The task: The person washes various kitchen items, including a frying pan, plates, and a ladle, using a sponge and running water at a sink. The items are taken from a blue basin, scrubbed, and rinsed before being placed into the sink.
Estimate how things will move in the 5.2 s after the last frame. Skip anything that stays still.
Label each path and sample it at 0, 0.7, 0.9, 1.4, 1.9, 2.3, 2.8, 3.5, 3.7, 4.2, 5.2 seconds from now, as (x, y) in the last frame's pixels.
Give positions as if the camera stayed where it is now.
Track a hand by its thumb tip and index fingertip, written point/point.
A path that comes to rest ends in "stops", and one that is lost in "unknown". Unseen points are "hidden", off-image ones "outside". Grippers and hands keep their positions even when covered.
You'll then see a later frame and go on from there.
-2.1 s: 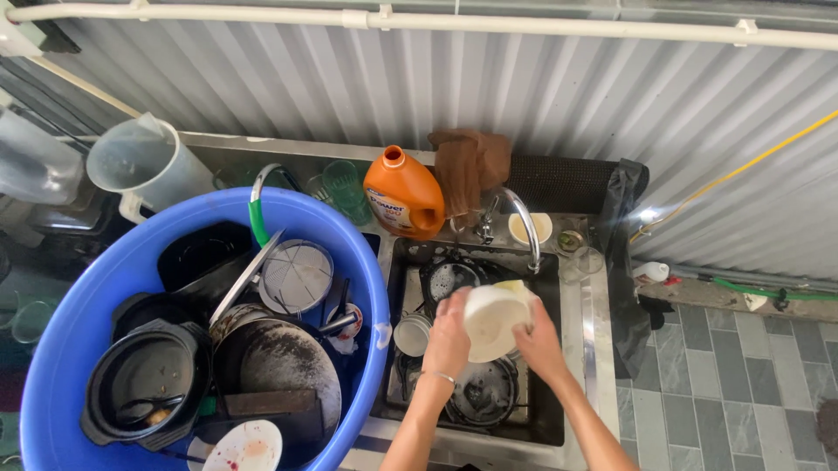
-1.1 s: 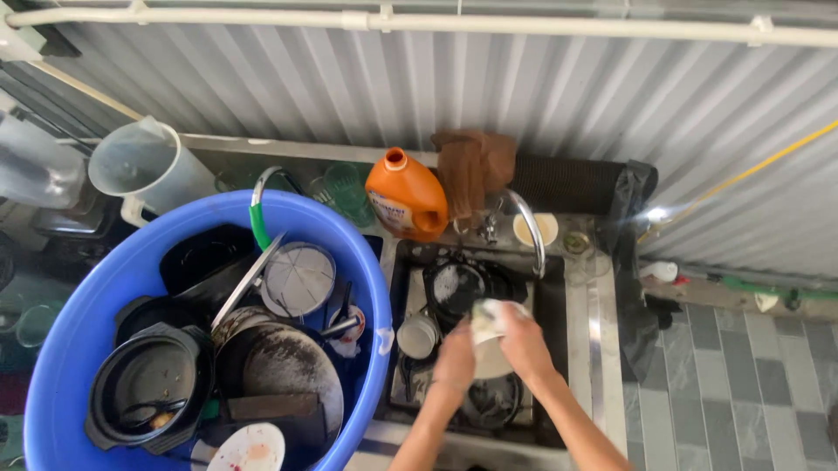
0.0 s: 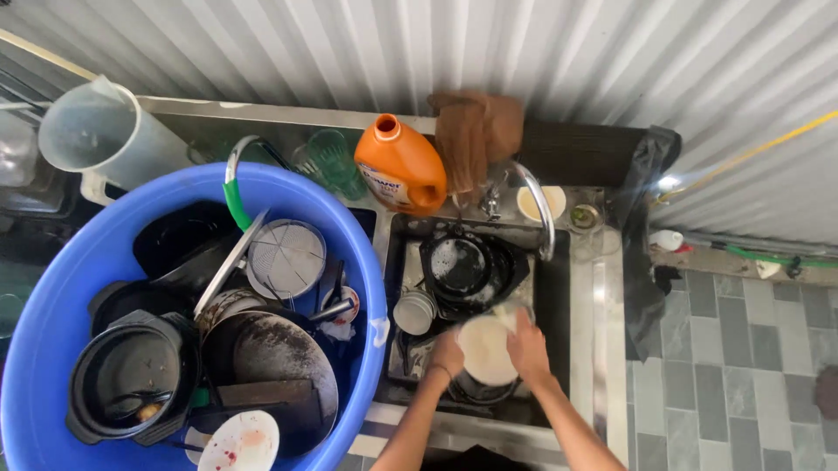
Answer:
white bowl: (488, 348) (477, 366) (475, 366) (491, 362) stops
yellow sponge: (508, 315) (508, 303) (536, 222) (526, 212) (547, 231) (503, 292) (494, 333) (496, 364) (499, 367) (489, 364) (435, 342)
large knife with green handle: (253, 394) (253, 394) (253, 394) (253, 394) (253, 394) (253, 394) (253, 394) (290, 391) (282, 384) (221, 395) (318, 338)
left hand: (462, 336)/(470, 328) (458, 337)/(455, 332) (465, 329)/(463, 321) (482, 301)/(478, 292) (439, 274)/(441, 260) (336, 338)/(336, 346) (295, 362)/(298, 360) (292, 374)/(285, 363) (281, 371)/(281, 363) (259, 354)/(264, 353) (351, 299)/(351, 287)
right hand: (511, 335)/(518, 312) (514, 315)/(516, 302) (526, 237)/(532, 214) (511, 226)/(526, 209) (545, 238)/(553, 223) (512, 292)/(506, 283) (506, 334)/(500, 322) (508, 366)/(503, 353) (512, 372)/(506, 357) (500, 369)/(500, 354) (433, 364)/(427, 335)

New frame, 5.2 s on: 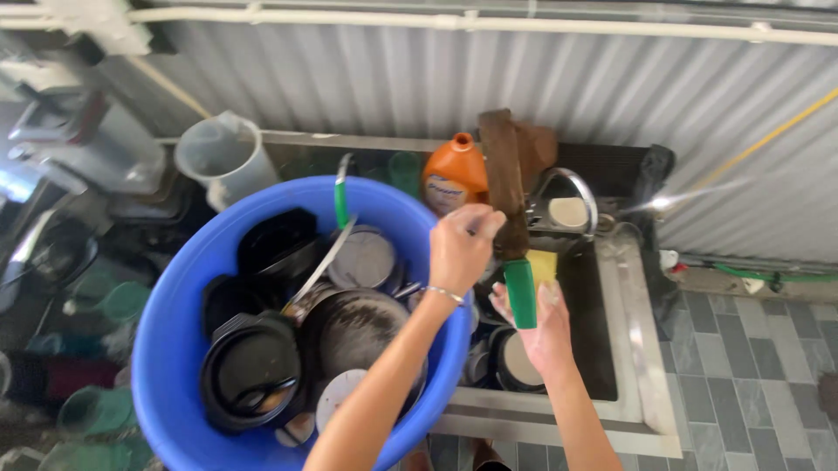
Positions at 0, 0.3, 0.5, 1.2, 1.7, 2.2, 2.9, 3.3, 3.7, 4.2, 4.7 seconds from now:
yellow sponge: (541, 270) (577, 291) (593, 297) (543, 286) (529, 281) (548, 282) (559, 306) (565, 262) (565, 253) (576, 253) (585, 261)
large knife with green handle: (509, 216) (559, 246) (568, 258) (524, 278) (523, 272) (537, 282) (528, 319) stops
thin metal utensil: hidden hidden hidden hidden hidden hidden hidden hidden (501, 256) (546, 277) (548, 293)
left hand: (499, 215)/(491, 213) (553, 236)/(547, 234) (568, 276)/(565, 273) (531, 304)/(522, 298) (532, 303)/(529, 304) (514, 318)/(524, 286) (517, 330)/(520, 309) (512, 259)/(506, 248) (510, 257)/(508, 259) (530, 296)/(538, 295) (537, 317)/(543, 315)
right hand: (544, 284)/(530, 268) (564, 305)/(558, 285) (577, 309)/(580, 287) (564, 303)/(548, 277) (547, 299)/(533, 284) (565, 302)/(548, 285) (570, 319)/(564, 305) (576, 270)/(571, 259) (575, 260)/(570, 258) (562, 252)/(567, 244) (571, 254)/(570, 251)

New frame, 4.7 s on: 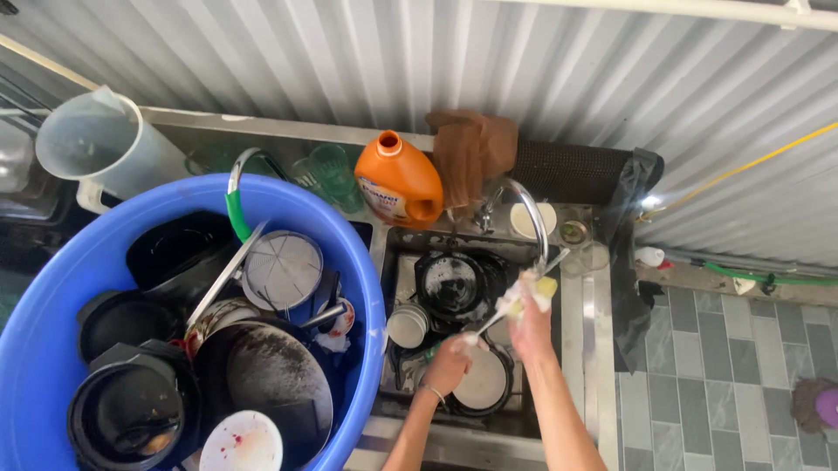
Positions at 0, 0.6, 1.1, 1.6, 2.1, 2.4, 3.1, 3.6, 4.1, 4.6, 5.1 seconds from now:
yellow sponge: (534, 293) (480, 357) (519, 346) (508, 304) (472, 302) (467, 315) (470, 327) (481, 325) (475, 303) (496, 338) (481, 322)
thin metal utensil: (490, 323) (445, 295) (467, 367) hidden hidden hidden hidden hidden hidden hidden hidden
white bowl with red stains: (241, 444) (241, 444) (241, 444) (241, 444) (241, 444) (241, 444) (262, 456) (239, 346) (447, 342) (501, 346) (495, 360)
left hand: (473, 353)/(481, 351) (464, 311)/(469, 311) (459, 337)/(456, 340) (457, 328)/(461, 325) (293, 386)/(297, 384) (295, 385)/(299, 383) (282, 398)/(286, 398) (236, 346)/(228, 307) (461, 354)/(444, 302) (493, 362)/(474, 312) (490, 361)/(473, 320)
right hand: (517, 284)/(518, 277) (468, 365)/(467, 340) (506, 350)/(512, 343) (513, 307)/(505, 305) (470, 306)/(471, 294) (466, 320)/(468, 310) (469, 332)/(471, 321) (481, 334)/(481, 320) (479, 339)/(489, 318) (505, 354)/(492, 335) (496, 339)/(493, 321)

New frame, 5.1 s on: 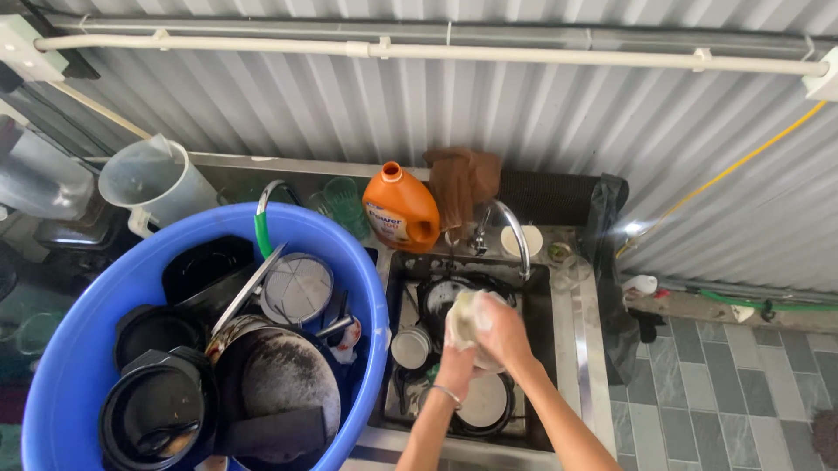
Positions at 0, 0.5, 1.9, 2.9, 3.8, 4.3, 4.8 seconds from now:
yellow sponge: (466, 311) (500, 307) (498, 311) (505, 310) (502, 313) (498, 331) (525, 302)
white bowl with red stains: (471, 327) (471, 335) (476, 311) (479, 296) (481, 297) (478, 266) (487, 282)
left hand: (474, 343)/(459, 311) (466, 357)/(446, 316) (458, 324)/(450, 294) (458, 316)/(454, 288) (458, 312)/(457, 285) (455, 288)/(453, 264) (466, 312)/(455, 272)
right hand: (479, 326)/(476, 310) (504, 317)/(514, 299) (498, 336)/(494, 320) (500, 334)/(499, 313) (500, 336)/(489, 309) (495, 348)/(500, 335) (499, 314)/(515, 289)

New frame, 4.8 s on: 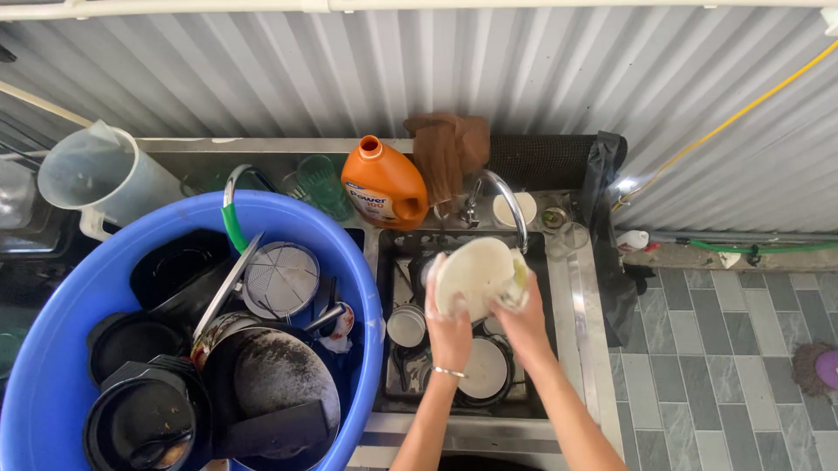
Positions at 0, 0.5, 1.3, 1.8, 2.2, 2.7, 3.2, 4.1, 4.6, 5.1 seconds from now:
yellow sponge: (517, 279) (511, 281) (528, 279) (488, 307) (491, 278) (481, 286) (475, 278) (486, 302) (503, 272) (517, 277)
white bowl with red stains: (475, 279) (480, 286) (462, 282) (487, 308) (489, 307) (487, 293) (480, 302) (492, 303) (484, 301) (496, 296)
left hand: (456, 298)/(440, 257) (456, 297)/(450, 266) (452, 300)/(434, 263) (474, 330)/(466, 282) (482, 333)/(467, 282) (482, 318)/(466, 275) (485, 333)/(473, 292) (483, 326)/(473, 278) (480, 323)/(469, 279) (486, 321)/(482, 275)
right hand: (492, 294)/(506, 265) (485, 296)/(500, 265) (514, 297)/(526, 277) (491, 318)/(488, 293) (495, 291)/(488, 271) (486, 309)/(481, 278) (480, 299)/(474, 271) (491, 310)/(494, 283) (497, 291)/(504, 266) (504, 287)/(507, 265)

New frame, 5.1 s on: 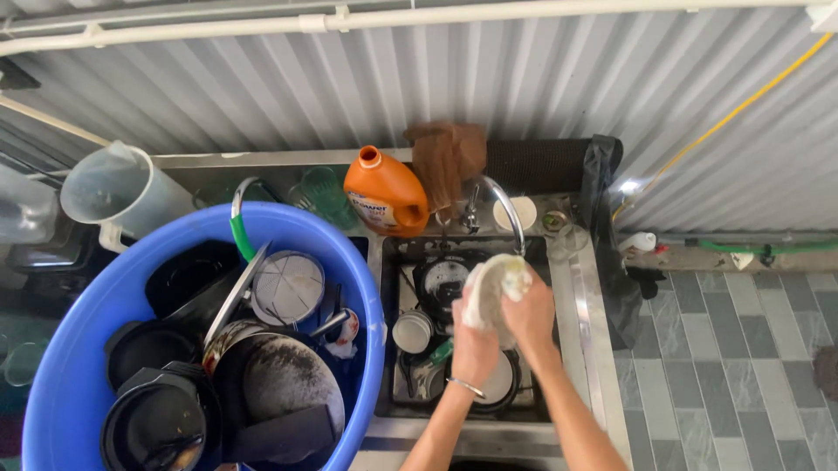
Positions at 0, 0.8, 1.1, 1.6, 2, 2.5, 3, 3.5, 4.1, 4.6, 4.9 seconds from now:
yellow sponge: (515, 276) (511, 290) (489, 285) (473, 280) (503, 273) (496, 294) (503, 311) (502, 273) (511, 263) (507, 276) (525, 287)
white bowl with red stains: (492, 294) (479, 292) (492, 296) (512, 304) (521, 314) (490, 299) (495, 304) (490, 297) (493, 284) (494, 288) (478, 292)
left hand: (483, 320)/(479, 274) (476, 320)/(451, 277) (488, 326)/(460, 283) (501, 330)/(494, 298) (505, 330)/(493, 286) (480, 324)/(465, 280) (492, 325)/(472, 285) (487, 321)/(472, 280) (480, 313)/(468, 264) (475, 315)/(473, 276) (467, 315)/(451, 268)
right hand: (502, 286)/(504, 264) (514, 310)/(520, 276) (489, 297)/(495, 275) (477, 301)/(473, 281) (499, 288)/(514, 266) (510, 309)/(505, 285) (497, 324)/(510, 297) (486, 288)/(483, 275) (495, 278)/(502, 261) (496, 288)/(504, 265) (513, 303)/(513, 265)

